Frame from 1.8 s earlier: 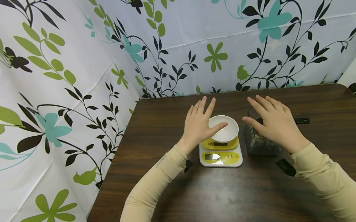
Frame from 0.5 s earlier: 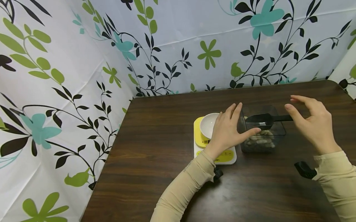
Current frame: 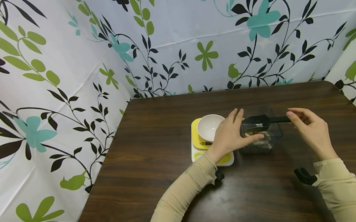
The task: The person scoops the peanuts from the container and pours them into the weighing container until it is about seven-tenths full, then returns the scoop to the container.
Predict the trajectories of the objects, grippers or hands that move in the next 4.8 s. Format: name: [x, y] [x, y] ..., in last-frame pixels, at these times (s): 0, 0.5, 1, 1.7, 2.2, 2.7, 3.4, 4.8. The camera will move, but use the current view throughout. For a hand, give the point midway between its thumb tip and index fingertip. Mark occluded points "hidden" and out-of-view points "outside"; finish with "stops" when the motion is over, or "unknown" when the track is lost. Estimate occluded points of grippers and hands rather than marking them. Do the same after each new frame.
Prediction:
black plastic scoop: [266, 121] [268, 120] [274, 111] [269, 118] [269, 117] [268, 119] [264, 120] [262, 118]
right hand: [283, 113] [282, 117] [285, 105] [276, 112] [275, 111] [272, 114] stops

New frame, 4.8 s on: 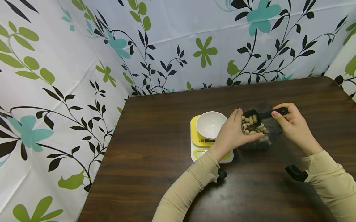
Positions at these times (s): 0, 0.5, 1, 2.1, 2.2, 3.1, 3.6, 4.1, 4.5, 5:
black plastic scoop: [261, 116] [263, 117] [264, 116] [271, 116] [271, 116] [253, 101] [238, 106] [235, 109] [233, 111] [234, 113]
clear container of peanuts: [260, 126] [260, 126] hidden hidden [260, 128] [253, 129] stops
right hand: [270, 111] [272, 110] [275, 110] [285, 113] [286, 112] [266, 97] [250, 101] [245, 102] stops

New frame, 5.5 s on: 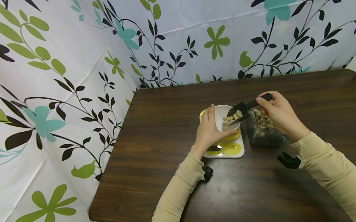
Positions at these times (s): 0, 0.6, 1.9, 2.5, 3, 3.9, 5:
black plastic scoop: [246, 109] [246, 108] [286, 88] [290, 101] [287, 105] [281, 108] [281, 112]
clear container of peanuts: [267, 125] [267, 125] [267, 125] [276, 122] stops
right hand: [255, 98] [254, 98] [304, 76] [298, 90] [287, 96] [283, 102] [288, 103]

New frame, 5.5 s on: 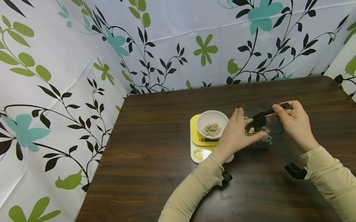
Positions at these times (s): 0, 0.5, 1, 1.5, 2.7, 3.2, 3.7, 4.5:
black plastic scoop: [264, 117] [264, 116] [267, 117] [267, 117] [270, 118] [271, 117] [276, 118] [273, 118]
right hand: [272, 106] [273, 109] [278, 110] [277, 108] [281, 110] [284, 110] [290, 113] [285, 115]

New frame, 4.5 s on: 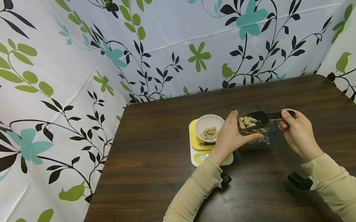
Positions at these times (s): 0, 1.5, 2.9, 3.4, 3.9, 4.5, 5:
black plastic scoop: [265, 117] [236, 105] [228, 114] [228, 114] [230, 111] [258, 96] [266, 104]
right hand: [276, 113] [247, 99] [233, 103] [234, 103] [237, 99] [273, 82] [272, 89]

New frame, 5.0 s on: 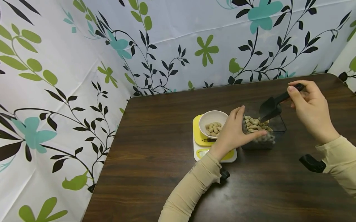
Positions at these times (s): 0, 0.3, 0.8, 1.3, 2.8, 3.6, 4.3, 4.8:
black plastic scoop: [277, 102] [275, 107] [272, 115] [273, 114] [274, 120] [268, 121] [265, 118] [267, 117]
right hand: [284, 87] [274, 90] [273, 100] [274, 106] [282, 114] [276, 115] [275, 109] [278, 108]

